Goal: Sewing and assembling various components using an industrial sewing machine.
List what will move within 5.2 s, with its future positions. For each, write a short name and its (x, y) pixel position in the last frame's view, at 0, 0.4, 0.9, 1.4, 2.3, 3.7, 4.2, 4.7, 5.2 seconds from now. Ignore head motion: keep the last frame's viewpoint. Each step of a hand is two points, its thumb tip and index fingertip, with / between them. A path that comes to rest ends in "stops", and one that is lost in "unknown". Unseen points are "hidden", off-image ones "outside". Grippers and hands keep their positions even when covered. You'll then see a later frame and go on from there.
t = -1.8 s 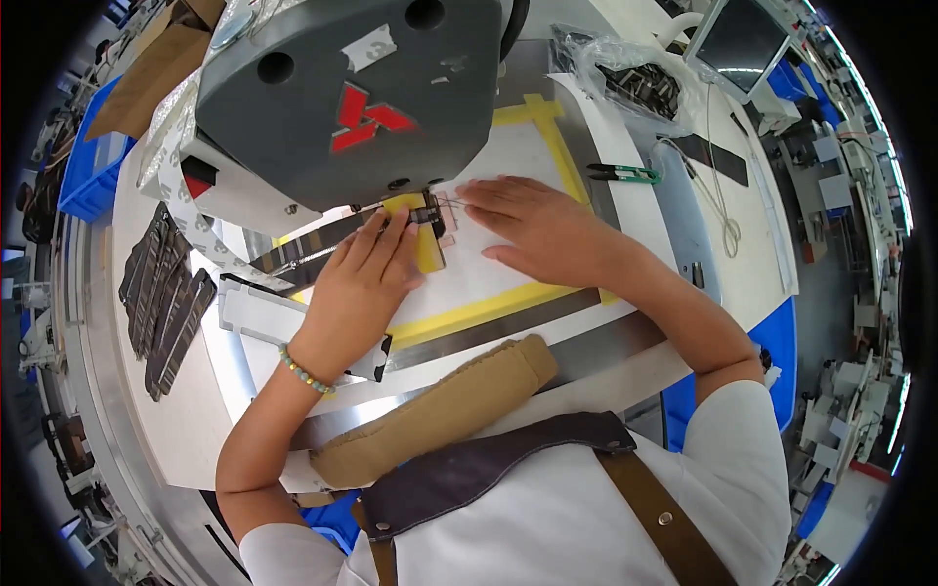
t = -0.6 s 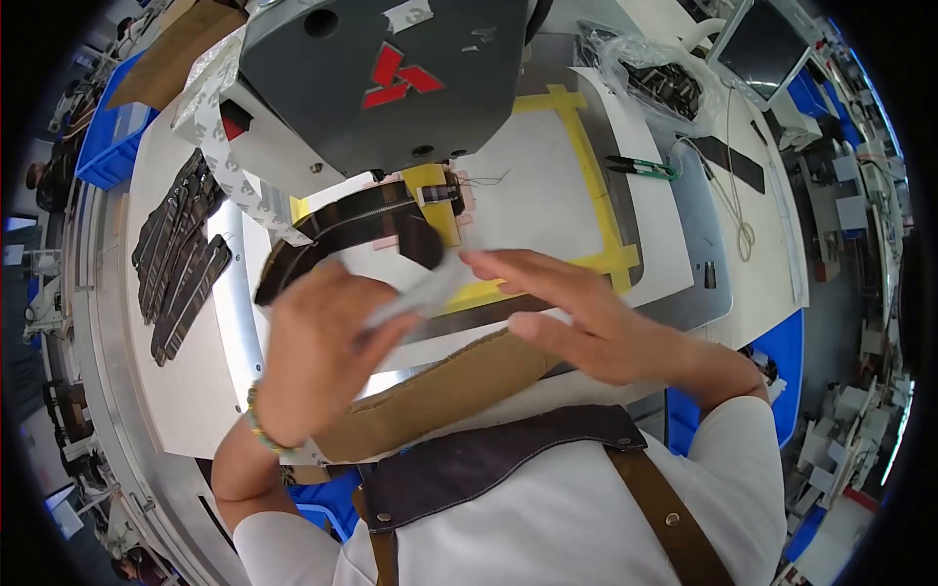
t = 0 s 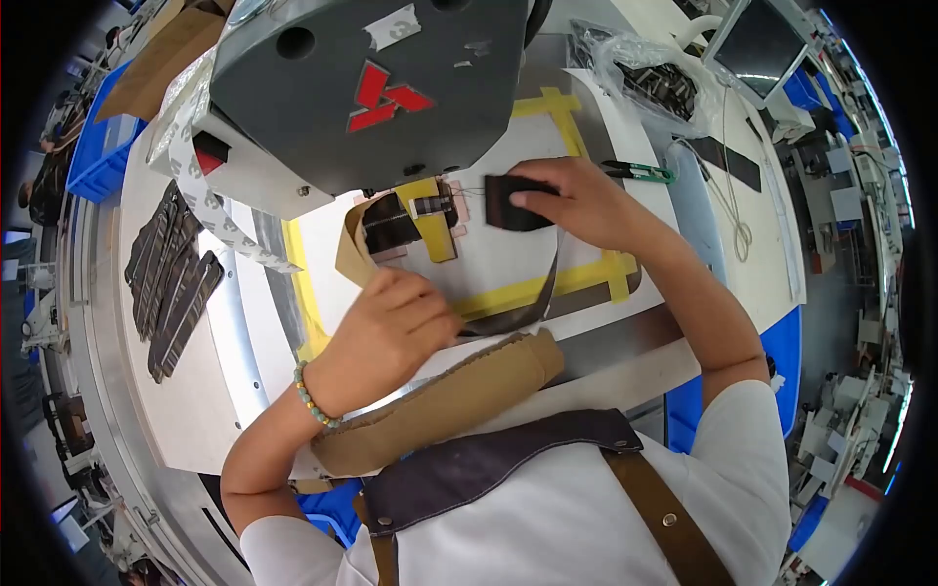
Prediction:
dark zipper strip with tan and gray fabric panels: (384, 256) (449, 269) (454, 268) (454, 270) (448, 282) (444, 276) (439, 261) (431, 238) (431, 238)
left hand: (439, 338)/(450, 316) (461, 292)/(450, 222) (462, 288)/(451, 218) (461, 288)/(450, 223) (445, 277)/(437, 214) (418, 279)/(418, 214) (416, 254)/(416, 197) (417, 227)/(401, 190) (409, 226)/(399, 187)
right hand: (516, 210)/(507, 201) (471, 181)/(473, 176) (472, 182)/(475, 184) (467, 183)/(473, 181) (513, 226)/(465, 232) (501, 217)/(461, 213) (497, 200)/(456, 195) (500, 176)/(461, 171) (517, 197)/(483, 184)

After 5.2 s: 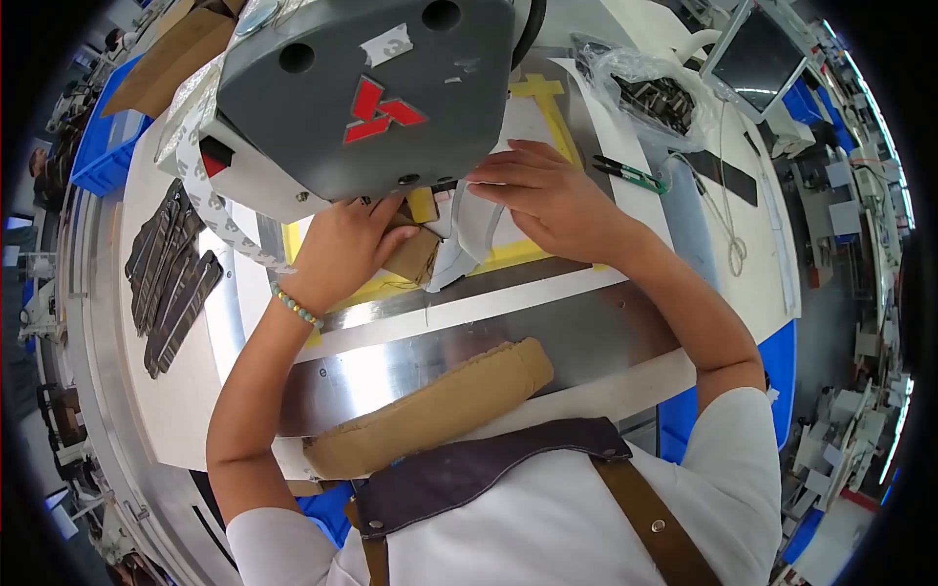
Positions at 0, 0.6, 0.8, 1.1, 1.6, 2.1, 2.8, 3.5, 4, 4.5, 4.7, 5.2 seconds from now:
dark zipper strip with tan and gray fabric panels: (427, 246) (439, 290) (435, 291) (438, 291) (432, 289) (432, 290) (432, 292) (443, 295) (443, 295) (444, 293) (439, 295) (436, 298)
left hand: (405, 234)/(397, 195) (409, 271)/(416, 216) (404, 270)/(411, 221) (398, 272)/(403, 229) (401, 282)/(405, 234) (411, 289)/(412, 232) (419, 284)/(424, 228) (430, 282)/(429, 227) (444, 282)/(437, 221) (454, 276)/(438, 199) (431, 282)/(406, 199) (429, 290)/(415, 212)
right hand: (512, 208)/(478, 194) (498, 220)/(470, 196) (481, 238)/(453, 220) (489, 251)/(460, 243) (488, 245)/(455, 240) (495, 244)/(458, 239) (484, 242)/(453, 236) (483, 245)/(456, 210) (474, 248)/(456, 214) stops

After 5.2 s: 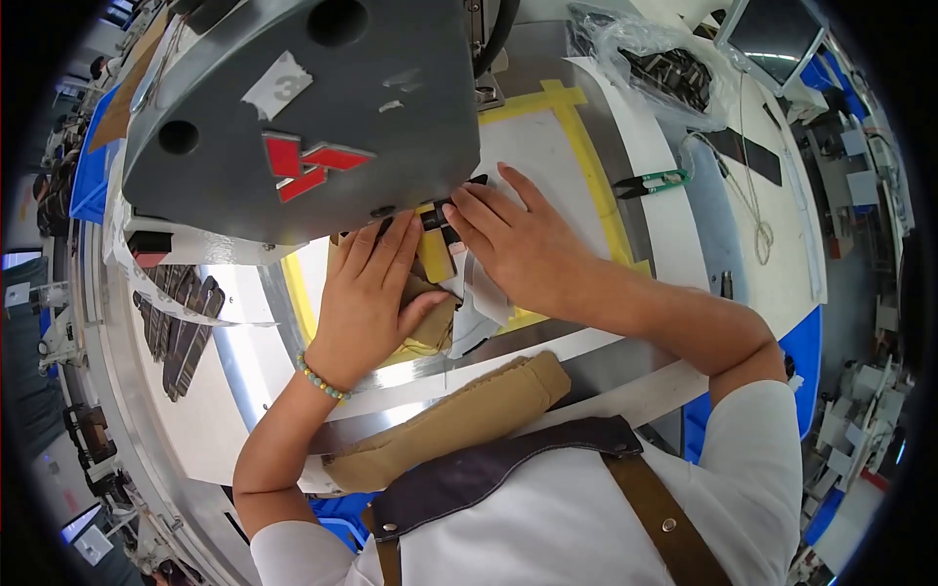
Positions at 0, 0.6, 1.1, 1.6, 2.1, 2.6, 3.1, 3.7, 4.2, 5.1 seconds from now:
dark zipper strip with tan and gray fabric panels: (444, 308) (446, 300) (447, 290) (448, 290) (447, 289) (442, 261) (432, 253) (435, 276) stops
left hand: (437, 299)/(414, 218) (442, 293)/(418, 215) (440, 281)/(416, 206) (439, 280)/(415, 203) (439, 276)/(413, 201) (430, 255)/(407, 197) (396, 229)/(380, 203) (408, 244)/(412, 199) (407, 252)/(409, 206) (409, 255)/(411, 205)
right hand: (484, 251)/(455, 209) (486, 243)/(456, 200) (486, 234)/(454, 194) (473, 232)/(459, 194) (472, 231)/(456, 192) (478, 210)/(460, 179) (481, 158)/(466, 135) (491, 226)/(458, 202) (485, 223)/(454, 193) (490, 221)/(456, 191)

